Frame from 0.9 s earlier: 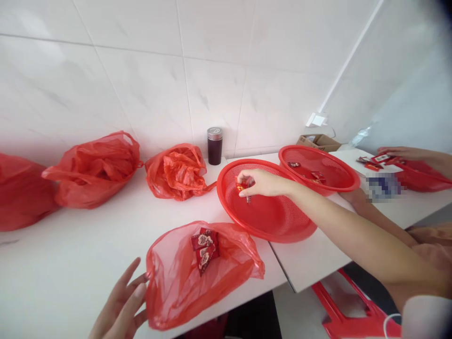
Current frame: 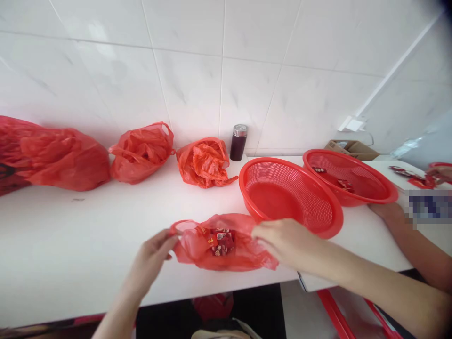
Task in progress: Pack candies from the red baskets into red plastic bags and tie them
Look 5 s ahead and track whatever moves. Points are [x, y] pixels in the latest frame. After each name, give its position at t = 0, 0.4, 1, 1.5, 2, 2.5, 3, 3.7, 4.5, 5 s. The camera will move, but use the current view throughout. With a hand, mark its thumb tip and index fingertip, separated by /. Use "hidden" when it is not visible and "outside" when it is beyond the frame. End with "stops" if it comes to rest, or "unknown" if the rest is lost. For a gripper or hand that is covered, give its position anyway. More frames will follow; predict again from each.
red plastic bag: [221, 243] [186, 225] [200, 218] [214, 216] [198, 223] [200, 219] [199, 224] [194, 219] [179, 227] [188, 224]
left hand: [179, 234]/[180, 237] [111, 190]/[117, 203] [160, 167]/[168, 173] [192, 239]/[193, 235] [171, 235]/[170, 209] [208, 194]/[209, 187] [204, 174]/[206, 204] [178, 190]/[186, 187] [155, 221]/[163, 220] [164, 219]/[172, 215]
right hand: [261, 239]/[257, 242] [265, 165]/[259, 157] [199, 179]/[190, 163] [196, 162]/[202, 161] [220, 153]/[219, 147] [215, 162]/[189, 161] [190, 162]/[191, 165] [187, 182]/[181, 183] [204, 194]/[201, 199] [210, 193]/[207, 194]

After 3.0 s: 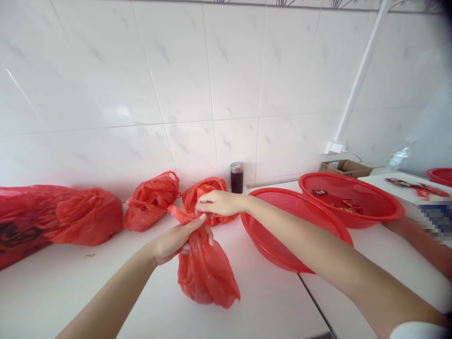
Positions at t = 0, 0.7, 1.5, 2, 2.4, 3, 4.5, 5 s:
red plastic bag: [206, 266] [202, 261] [189, 274] [197, 270] [197, 267] [204, 263] hidden hidden
round red basket: [297, 229] [297, 229] [297, 229] [297, 229] [297, 229] [297, 229] [297, 229] [313, 217]
round red basket with white label: [350, 199] [350, 199] [350, 199] [350, 199] [350, 199] [350, 199] [347, 193] [343, 180]
left hand: [207, 217]/[211, 244] [187, 233]/[194, 229] [166, 269]/[173, 267] [173, 266]/[181, 261] [171, 274]/[176, 274] [198, 257]/[199, 247] unknown
right hand: [196, 207]/[197, 209] [194, 225]/[189, 226] [211, 233]/[209, 239] [216, 232]/[214, 233] [225, 226]/[222, 228] [227, 222]/[225, 228] [354, 211]/[366, 211] [397, 219]/[401, 209]

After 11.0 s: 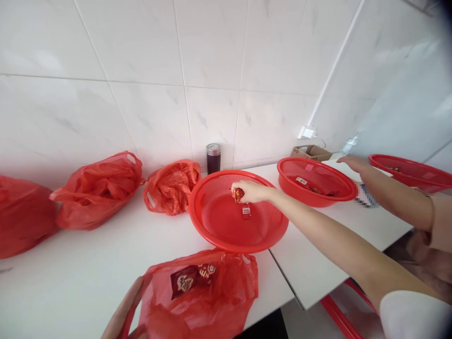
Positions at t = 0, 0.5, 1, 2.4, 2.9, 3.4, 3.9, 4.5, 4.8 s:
red plastic bag: hidden hidden hidden [144, 334] outside outside [144, 315] [136, 307] [135, 320]
dark red wrapped candies: [192, 279] [192, 279] [192, 279] [192, 279] [154, 322] [133, 313] [120, 308] hidden hidden
red and gold wrapped candies: [239, 195] [239, 212] [233, 198] [189, 304] hidden hidden hidden hidden hidden
right hand: [243, 202]/[237, 199] [244, 223]/[235, 206] [234, 211]/[227, 204] [221, 317]/[204, 309] [243, 237]/[226, 247] [223, 250]/[210, 253] [201, 288]/[197, 273] [188, 278]/[174, 270] [181, 273]/[173, 271]

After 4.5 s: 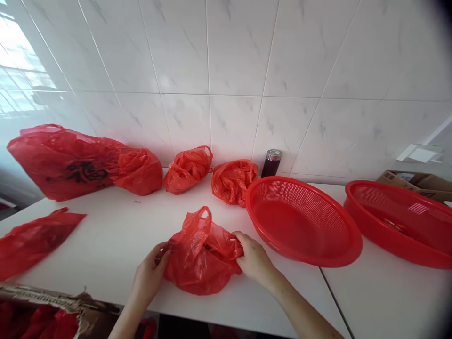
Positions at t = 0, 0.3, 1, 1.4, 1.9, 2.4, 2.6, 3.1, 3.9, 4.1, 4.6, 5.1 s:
red plastic bag: [203, 256] [214, 259] [199, 243] [217, 254] [201, 251] [212, 243] [207, 252] [202, 243] [207, 239] [209, 241] [205, 243] [176, 236]
left hand: [170, 249]/[170, 246] [200, 248]/[196, 230] [138, 187]/[138, 186] [230, 213]/[228, 209] [212, 200]/[212, 221] [192, 218]/[202, 214] [197, 221]/[209, 211] [160, 240]/[166, 249] [190, 225]/[192, 226] [185, 229]/[187, 240] [181, 231]/[173, 213] [178, 220]/[178, 221]
right hand: [241, 255]/[231, 244] [250, 243]/[244, 239] [257, 174]/[259, 174] [202, 185]/[197, 182] [228, 220]/[225, 216] [205, 216]/[196, 211] [212, 213]/[208, 215] [231, 215]/[225, 219] [232, 216]/[229, 217] [238, 215]/[234, 213] [237, 211]/[231, 212] [227, 213]/[229, 213]

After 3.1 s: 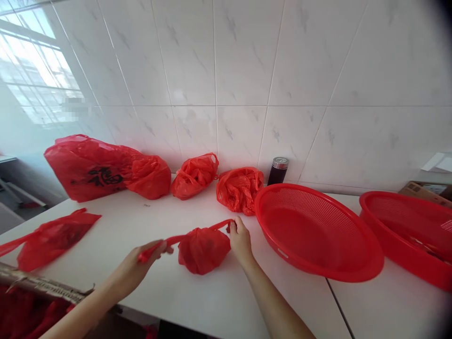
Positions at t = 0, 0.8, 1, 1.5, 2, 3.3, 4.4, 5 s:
red plastic bag: [203, 249] [210, 246] [211, 247] [208, 249] [178, 240] [170, 229] [74, 240] [84, 238]
left hand: [164, 243]/[169, 252] [194, 230]/[195, 231] [188, 234]/[190, 245] [184, 235]/[177, 217] [181, 225]/[181, 226] [170, 214]/[173, 216] [65, 225]/[55, 231] [89, 232]/[78, 229]
right hand: [234, 222]/[228, 226] [235, 223]/[233, 224] [241, 222]/[238, 220] [240, 219]/[235, 219] [230, 220]/[233, 220] [215, 231]/[218, 231] [213, 235]/[215, 237] [212, 235]/[214, 240]

